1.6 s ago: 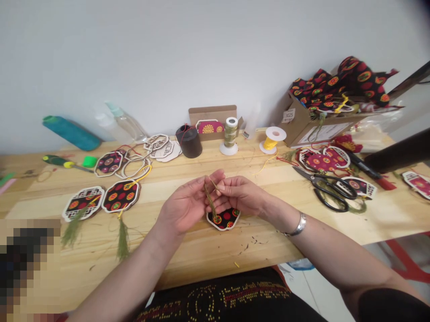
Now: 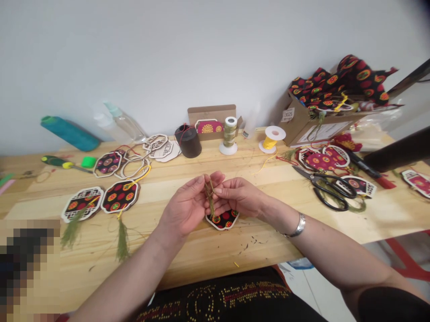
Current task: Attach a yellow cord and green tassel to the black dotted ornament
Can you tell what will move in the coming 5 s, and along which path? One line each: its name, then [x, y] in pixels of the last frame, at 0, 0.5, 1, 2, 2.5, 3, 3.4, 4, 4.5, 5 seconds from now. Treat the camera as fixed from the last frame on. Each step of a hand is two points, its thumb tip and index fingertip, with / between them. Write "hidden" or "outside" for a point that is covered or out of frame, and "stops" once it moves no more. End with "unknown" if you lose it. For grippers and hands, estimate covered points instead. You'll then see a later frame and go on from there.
green tassel: [210, 196] [210, 194] [210, 190] [211, 188] [210, 189] [212, 189] [214, 191] [213, 190] [206, 181] [218, 190]
yellow cord: [258, 160] [258, 160] [258, 160] [258, 160] [263, 154] [288, 113] [282, 107] [296, 72] [236, 188] [221, 190]
left hand: [207, 177]/[210, 179] [208, 179]/[210, 182] [214, 188]/[217, 189] [215, 184]/[215, 192] [212, 182]/[213, 192] [215, 184]/[216, 193] [217, 186]/[217, 196] [215, 185]/[217, 195] [208, 182]/[211, 188] [215, 197]/[223, 192]
right hand: [216, 190]/[213, 199] [215, 191]/[213, 198] [233, 170]/[232, 178] [267, 168]/[261, 168] [269, 159]/[263, 163] [293, 93]/[297, 95] [281, 113]/[282, 113] [288, 88]/[291, 97] [241, 188]/[241, 195] [227, 192]/[228, 197]

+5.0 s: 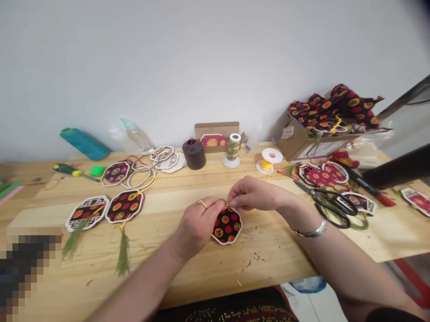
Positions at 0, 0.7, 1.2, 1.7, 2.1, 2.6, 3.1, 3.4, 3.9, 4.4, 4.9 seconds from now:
green tassel: [222, 203] [221, 201] [223, 198] [222, 198] [225, 197] [231, 198] [232, 197] [232, 200] [219, 193] [215, 190] [216, 191]
yellow cord: [227, 204] [228, 202] [228, 198] [224, 197] [228, 197] [233, 194] [234, 195] [232, 196] [238, 190] [235, 189] [238, 186]
black scissors: [327, 202] [327, 202] [327, 202] [327, 202] [327, 202] [327, 202] [327, 202] [327, 202] [321, 199] [330, 205] [346, 199]
left hand: [220, 210]/[228, 205] [222, 200]/[226, 203] [223, 199]/[225, 199] [226, 197]/[226, 199] [230, 198]/[233, 200] [234, 198]/[237, 201] [236, 199]/[237, 202] [235, 200]/[235, 204] [225, 193]/[226, 195] [221, 191]/[221, 190] [221, 191]/[221, 189]
right hand: [232, 206]/[232, 211] [233, 203]/[232, 208] [227, 199]/[228, 200] [223, 200]/[227, 196] [225, 193]/[228, 194] [231, 188]/[227, 184] [231, 188]/[230, 192] [229, 189]/[227, 195] [338, 202]/[329, 206] [353, 214]/[346, 216] [339, 208]/[338, 205]

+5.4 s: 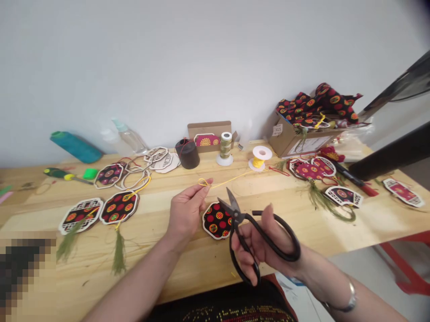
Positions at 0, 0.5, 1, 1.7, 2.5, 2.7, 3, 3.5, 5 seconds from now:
green tassel: [206, 186] [209, 190] [210, 191] [205, 189] [208, 191] [209, 191] hidden hidden [216, 196]
yellow cord: [224, 182] [227, 184] [227, 184] [243, 169] stops
black scissors: [254, 234] [239, 223] [236, 222] [269, 193] stops
short yellow cord piece: hidden hidden hidden [202, 184] [205, 186] [206, 186] [210, 188] [215, 186] [218, 191]
left hand: [210, 186]/[212, 184] [211, 188]/[214, 189] [212, 190]/[215, 190] [210, 190]/[209, 187] [213, 192]/[213, 191] [213, 192]/[215, 190] [212, 194]/[218, 193] [217, 196]/[220, 192] [221, 203]/[224, 197]
right hand: [268, 204]/[236, 252] [247, 193]/[222, 235] [240, 194]/[223, 232] [273, 200]/[277, 198] [258, 164]/[250, 163] [224, 175]/[222, 172] [208, 193]/[211, 194] [213, 189]/[214, 195] [218, 199]/[216, 197]

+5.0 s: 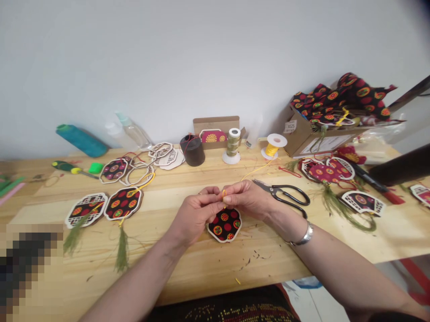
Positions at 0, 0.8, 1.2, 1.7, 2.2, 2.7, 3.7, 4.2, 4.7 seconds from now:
short yellow cord piece: [224, 192] [230, 181] hidden hidden hidden hidden hidden hidden hidden
left hand: [227, 205]/[230, 199] [219, 199]/[223, 194] [218, 196]/[215, 199] [222, 206]/[221, 208] [223, 208]/[222, 211] [223, 208]/[222, 212] [221, 201]/[221, 207] [219, 200]/[222, 207] [216, 194]/[224, 206]
right hand: [224, 201]/[222, 198] [227, 186]/[230, 192] [236, 191]/[232, 193] [226, 201]/[214, 195] [225, 201]/[220, 205] [228, 206]/[231, 211] [228, 206]/[226, 202] [229, 205]/[228, 205] [233, 204]/[230, 204]

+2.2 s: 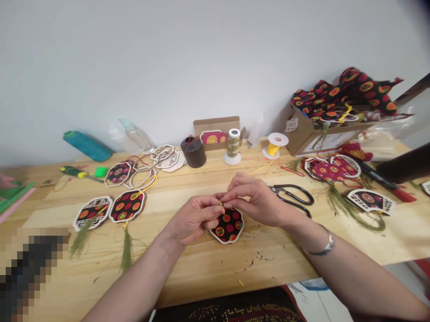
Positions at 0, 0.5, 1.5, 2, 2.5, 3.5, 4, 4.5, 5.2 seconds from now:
left hand: [224, 209]/[223, 212] [225, 209]/[224, 213] [222, 202]/[223, 208] [220, 201]/[223, 208] [217, 195]/[225, 207] [224, 203]/[225, 213] stops
right hand: [226, 202]/[222, 206] [229, 207]/[232, 212] [229, 207]/[227, 203] [230, 205]/[229, 205] [235, 205]/[231, 205] [232, 207]/[231, 207] [234, 205]/[233, 206] [233, 204]/[227, 203] [233, 204]/[231, 204]

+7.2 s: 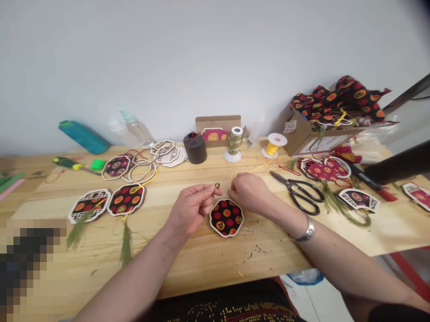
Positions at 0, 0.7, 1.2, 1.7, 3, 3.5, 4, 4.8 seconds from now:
yellow cord: [234, 178] [223, 189] [220, 193] [219, 195] [245, 173] [245, 173] [245, 173] [227, 199]
right hand: [233, 188]/[235, 191] [224, 191]/[225, 194] [220, 189]/[221, 191] [220, 191]/[219, 188] unknown

